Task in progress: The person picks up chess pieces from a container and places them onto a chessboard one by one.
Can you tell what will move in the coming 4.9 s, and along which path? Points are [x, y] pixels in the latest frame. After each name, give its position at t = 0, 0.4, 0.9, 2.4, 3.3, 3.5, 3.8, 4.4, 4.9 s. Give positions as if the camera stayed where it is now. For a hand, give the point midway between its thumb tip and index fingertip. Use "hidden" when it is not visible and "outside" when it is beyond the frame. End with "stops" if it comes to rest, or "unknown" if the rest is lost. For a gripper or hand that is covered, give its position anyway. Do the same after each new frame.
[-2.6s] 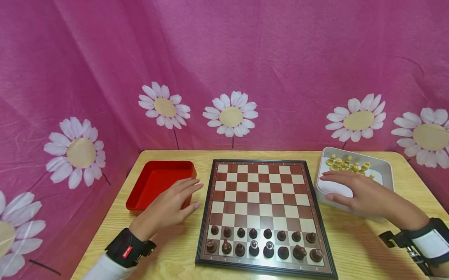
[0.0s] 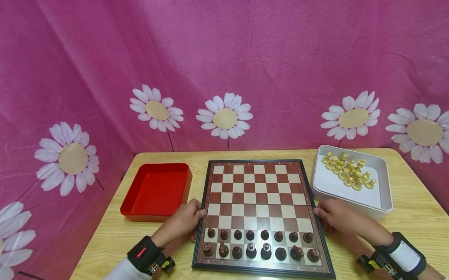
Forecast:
left hand: [209, 209] [209, 210] [208, 212] [205, 212] [205, 212] [205, 211] [206, 211] [205, 212] [204, 225]

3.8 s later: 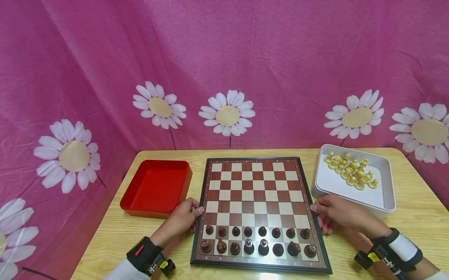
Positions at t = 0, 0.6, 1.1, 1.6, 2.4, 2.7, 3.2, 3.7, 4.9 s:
left hand: [206, 207] [205, 208] [205, 220] [205, 223] stops
right hand: [311, 209] [311, 208] [311, 209] [310, 209] [310, 209] [310, 209] [311, 208] [310, 208] [323, 195]

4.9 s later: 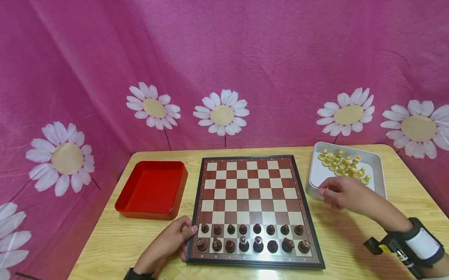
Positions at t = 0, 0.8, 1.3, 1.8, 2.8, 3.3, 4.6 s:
cream chess rook: [356, 179] [356, 179] [356, 179] [352, 181] [352, 184] [349, 174] [288, 159]
right hand: [317, 192] [349, 169] [350, 175] [347, 181] [351, 184] [345, 175] [287, 157]

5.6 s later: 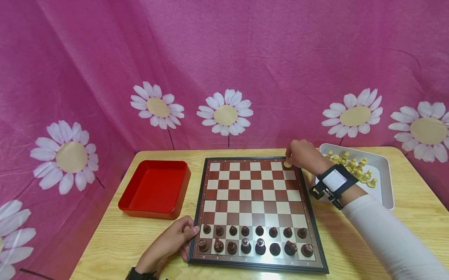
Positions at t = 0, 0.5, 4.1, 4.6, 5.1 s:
cream chess knight: hidden hidden [348, 159] [304, 151] [280, 158]
right hand: [286, 160] [285, 162] [346, 156] [304, 151] [281, 157]

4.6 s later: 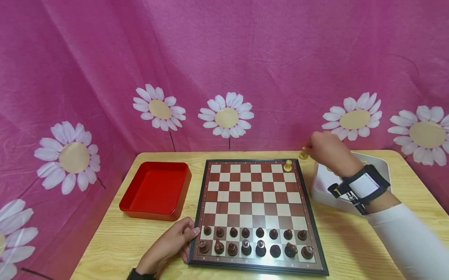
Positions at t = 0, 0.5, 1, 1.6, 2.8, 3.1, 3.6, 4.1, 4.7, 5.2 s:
cream chess knight: [304, 153] [281, 160] [278, 165] stops
right hand: [304, 153] [282, 159] [278, 162] [278, 162] [322, 152] [334, 152] [338, 155] [332, 159] [331, 162] [332, 156]

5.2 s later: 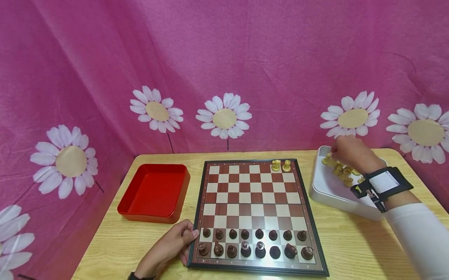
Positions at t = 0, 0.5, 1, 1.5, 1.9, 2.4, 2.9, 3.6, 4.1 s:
tall cream chess piece: [330, 160] [320, 154] [297, 151] [274, 152] [264, 155] [256, 160] [256, 164] stops
right hand: [330, 155] [321, 150] [298, 146] [278, 147] [267, 151] [259, 157] [257, 158] stops

